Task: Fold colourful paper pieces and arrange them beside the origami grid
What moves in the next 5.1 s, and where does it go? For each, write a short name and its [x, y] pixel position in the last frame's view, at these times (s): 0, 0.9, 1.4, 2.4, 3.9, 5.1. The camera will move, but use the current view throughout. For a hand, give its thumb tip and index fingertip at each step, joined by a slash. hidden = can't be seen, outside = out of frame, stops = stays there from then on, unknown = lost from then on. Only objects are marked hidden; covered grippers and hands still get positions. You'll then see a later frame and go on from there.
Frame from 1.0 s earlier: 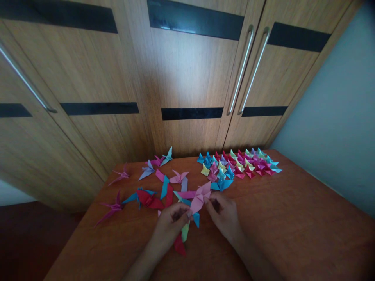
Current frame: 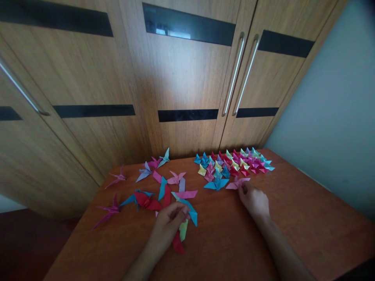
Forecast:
pink paper crane: [176, 179] [176, 179] [176, 179] [176, 179] [178, 178] [182, 209]
left hand: [189, 209]/[190, 215] [189, 208]/[189, 216] [188, 207]/[189, 215] [134, 191]/[133, 185] [171, 206]/[176, 206] [181, 215]/[182, 218]
right hand: [241, 188]/[243, 190] [238, 185]/[239, 187] [238, 187]/[240, 188] [210, 203]/[208, 205] [188, 177]/[186, 171] [185, 203]/[184, 204]

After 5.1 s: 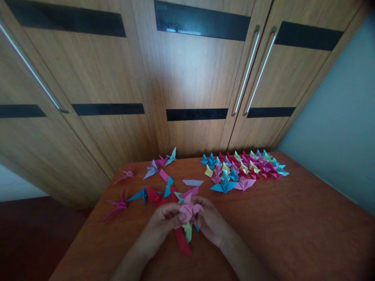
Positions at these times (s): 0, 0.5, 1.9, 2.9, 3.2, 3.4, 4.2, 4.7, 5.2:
left hand: [187, 216]/[188, 218] [185, 215]/[186, 215] [175, 197]/[183, 196] [182, 206]/[184, 208] [181, 206]/[182, 207] [182, 207]/[183, 211] [184, 209]/[183, 211] [184, 208]/[184, 204] [185, 210]/[185, 212]
right hand: [191, 204]/[191, 205] [190, 205]/[188, 201] [191, 205]/[192, 209] [193, 203]/[192, 197] [193, 202]/[193, 198] [193, 206]/[193, 199] stops

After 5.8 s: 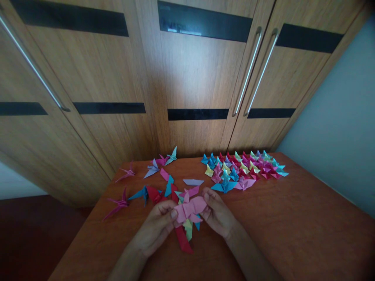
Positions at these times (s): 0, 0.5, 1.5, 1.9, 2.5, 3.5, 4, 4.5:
pink paper crane: [189, 209] [185, 192] [236, 189] [268, 191] [263, 184] stops
left hand: [178, 213]/[179, 216] [179, 199]/[181, 199] [188, 209]/[189, 205] [188, 207]/[190, 205] [188, 205]/[190, 205] [187, 205]/[188, 205] [187, 206]/[188, 206] [148, 188]/[148, 184]
right hand: [204, 195]/[204, 198] [204, 190]/[203, 193] [242, 198]/[243, 200] [274, 197]/[276, 198] [267, 189]/[268, 190] [265, 189]/[266, 188] [253, 190]/[253, 189] [202, 199]/[203, 206]

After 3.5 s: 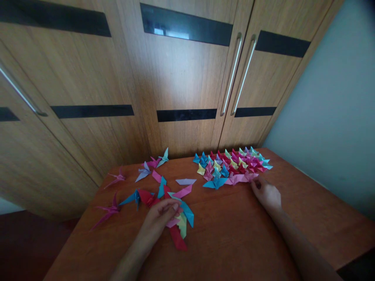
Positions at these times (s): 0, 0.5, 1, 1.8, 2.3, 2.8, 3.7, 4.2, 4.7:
red paper crane: [148, 197] [148, 197] [148, 197] [156, 202] [157, 199] [180, 225] [184, 204] [185, 207] [187, 209]
left hand: [179, 205]/[181, 205] [179, 206]/[181, 206] [139, 192]/[139, 188] [147, 195]/[144, 183] [149, 194]/[145, 184] [182, 212]/[182, 198] [183, 208]/[185, 214] stops
right hand: [253, 182]/[254, 182] [241, 184]/[242, 184] [195, 198]/[196, 205] [196, 200]/[197, 207] [196, 199]/[196, 206] [183, 219]/[186, 223] [192, 204]/[191, 209] [191, 206]/[189, 206] [193, 203]/[191, 214]

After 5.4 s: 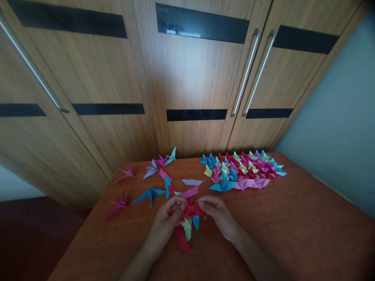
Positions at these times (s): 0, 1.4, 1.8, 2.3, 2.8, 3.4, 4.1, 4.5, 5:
red paper crane: [192, 209] [195, 214] [196, 210] [193, 209] [195, 211] [195, 209] [194, 205] [194, 200] [193, 199]
left hand: [188, 205]/[188, 208] [191, 212]/[190, 217] [192, 210]/[191, 214] [192, 211]/[190, 213] [192, 215]/[190, 216] [188, 209]/[188, 214] [183, 207]/[181, 214] [181, 204]/[181, 210] [179, 201]/[177, 203]
right hand: [200, 204]/[197, 210] [201, 210]/[203, 210] [202, 204]/[204, 205] [198, 212]/[200, 208] [201, 211]/[203, 209] [202, 205]/[203, 206] [208, 196]/[208, 201] [210, 193]/[209, 198] [212, 192]/[212, 197]

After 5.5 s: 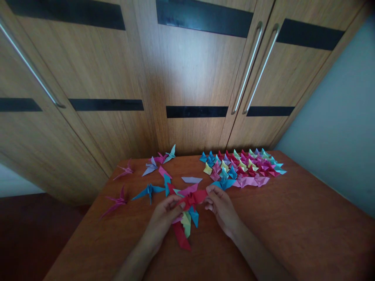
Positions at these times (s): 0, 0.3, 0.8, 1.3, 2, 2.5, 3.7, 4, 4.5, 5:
red paper crane: [192, 198] [191, 206] [195, 205] [196, 207] [199, 208] [187, 195] [209, 189] [262, 187] [279, 183] [275, 178]
left hand: [186, 203]/[185, 204] [188, 204]/[186, 205] [192, 210]/[190, 212] [190, 210]/[192, 217] [189, 215]/[187, 226] [184, 201]/[184, 209] [196, 218]/[194, 214] [194, 213]/[193, 213] [194, 209]/[193, 216] [193, 210]/[193, 216]
right hand: [208, 190]/[207, 194] [201, 198]/[199, 199] [199, 202]/[198, 202] [201, 200]/[199, 199] [210, 190]/[208, 190] [204, 197]/[204, 197] [217, 195]/[214, 194] [269, 196]/[270, 196] [285, 187]/[287, 187] [279, 182]/[282, 183]

